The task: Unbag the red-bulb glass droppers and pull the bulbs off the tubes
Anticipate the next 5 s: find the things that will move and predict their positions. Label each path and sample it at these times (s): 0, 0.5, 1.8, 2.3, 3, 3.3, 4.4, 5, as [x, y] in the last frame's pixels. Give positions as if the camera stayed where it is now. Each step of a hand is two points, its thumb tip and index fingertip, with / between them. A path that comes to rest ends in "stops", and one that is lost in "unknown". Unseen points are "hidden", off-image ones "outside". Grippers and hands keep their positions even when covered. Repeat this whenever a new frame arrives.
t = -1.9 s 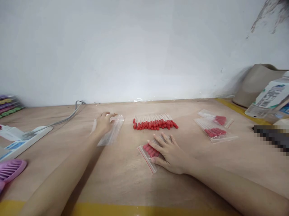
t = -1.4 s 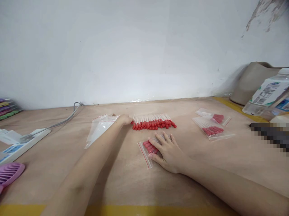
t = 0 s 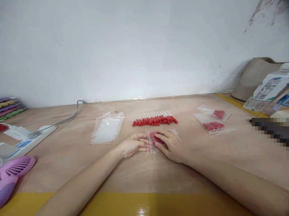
bunch of red-bulb glass droppers: hidden hidden hidden [157, 141] [155, 139] [152, 139] [139, 119] [139, 120]
left hand: [150, 147]/[151, 138] [151, 142]/[148, 130] [148, 142]/[153, 145] [152, 142]/[157, 133] [153, 142]/[155, 140] [152, 143]/[155, 136] [140, 117]/[141, 115] [138, 118]/[139, 117]
right hand: [158, 143]/[154, 136] [154, 137]/[147, 138] [163, 142]/[159, 140] [164, 145]/[158, 131] stops

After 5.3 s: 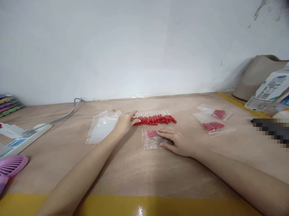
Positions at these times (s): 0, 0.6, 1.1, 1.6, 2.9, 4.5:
bunch of red-bulb glass droppers: [154, 134] [154, 134] [153, 135] [152, 137] [145, 135] [151, 119]
left hand: [139, 119]/[138, 112] [149, 139]/[150, 137] [152, 137]/[152, 136] [151, 138]/[151, 138] [144, 136]/[147, 134] [154, 120]/[152, 121]

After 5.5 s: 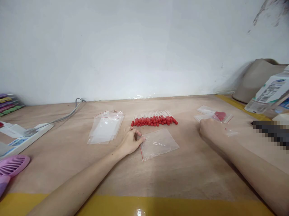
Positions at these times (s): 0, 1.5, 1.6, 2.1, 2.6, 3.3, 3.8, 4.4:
clear zip bag: [158, 144] [112, 121] stops
clear zip bag: [217, 127] [148, 142] [148, 141] [148, 140] [145, 142] stops
left hand: [145, 137]/[140, 137] [157, 146]/[159, 135] [156, 146]/[160, 134] [156, 145]/[158, 132] [153, 136]/[162, 133] [155, 138]/[158, 139] [156, 137]/[156, 139] [157, 140]/[159, 140]
right hand: [202, 126]/[201, 128] [162, 131]/[163, 134] [164, 132]/[161, 133] [163, 140]/[161, 137] [161, 140]/[160, 144] [160, 143]/[160, 144] [160, 141]/[158, 141] [160, 141]/[161, 142]

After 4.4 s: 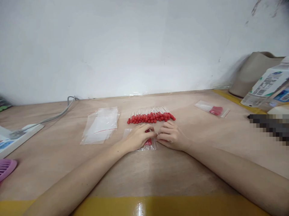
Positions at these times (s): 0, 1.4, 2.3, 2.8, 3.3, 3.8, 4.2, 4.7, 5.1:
clear zip bag: [142, 140] [143, 138] [150, 133] stops
bunch of red-bulb glass droppers: hidden hidden hidden hidden [152, 130] [155, 130] [164, 126] [172, 101] [159, 113]
left hand: [154, 137]/[156, 137] [147, 132]/[152, 135] [148, 139]/[148, 128] [148, 139]/[148, 130] stops
right hand: [157, 138]/[158, 140] [157, 137]/[157, 140] [154, 139]/[156, 135] [154, 137]/[154, 132] [153, 137]/[153, 132] [158, 134]/[158, 129] [165, 124]/[168, 123] [171, 102]/[171, 101] [155, 114]/[154, 112]

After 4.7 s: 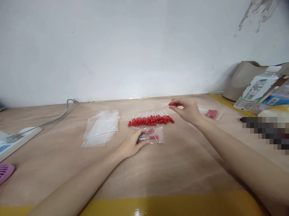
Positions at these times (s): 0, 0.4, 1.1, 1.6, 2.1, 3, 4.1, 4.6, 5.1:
clear zip bag: [150, 135] [150, 135] [150, 135] [150, 135] [151, 137] [153, 136] [150, 137] [147, 136] [148, 147]
bunch of red-bulb glass droppers: [172, 104] [159, 116] [161, 117] hidden hidden hidden hidden hidden hidden
bunch of red-bulb glass droppers: [150, 134] [150, 134] [150, 134] [150, 134] [150, 134] [165, 132] [154, 118] hidden hidden
left hand: [149, 141]/[149, 133] [149, 141]/[149, 133] [149, 141]/[149, 134] [149, 141]/[149, 133] [150, 145]/[149, 132] [150, 146]/[152, 133] [151, 150]/[156, 136] [151, 145]/[153, 137] [144, 138]/[138, 138]
right hand: [171, 106]/[170, 104] [155, 117]/[154, 115] [168, 111]/[165, 109] [171, 112]/[168, 115] [163, 132]/[162, 134] [165, 134]/[166, 131] [154, 118]/[152, 116] [161, 144]/[157, 142] [193, 113]/[193, 111]

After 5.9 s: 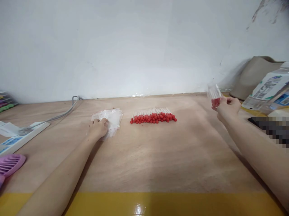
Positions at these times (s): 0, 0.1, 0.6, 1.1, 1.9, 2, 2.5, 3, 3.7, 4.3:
clear zip bag: [215, 97] [205, 88] [145, 141] [152, 142] stops
left hand: [106, 123]/[106, 121] [106, 121]/[105, 121] [131, 124]/[135, 123] [153, 145]/[156, 134] [156, 135]/[162, 136] [157, 136]/[162, 137] stops
right hand: [222, 93]/[211, 97] [212, 90]/[210, 91] [155, 146]/[157, 149] [168, 136]/[164, 137] [164, 139]/[162, 139] [164, 139]/[162, 140] [164, 139]/[163, 142] [164, 142]/[161, 144] [164, 142]/[161, 142] [164, 141]/[163, 143]

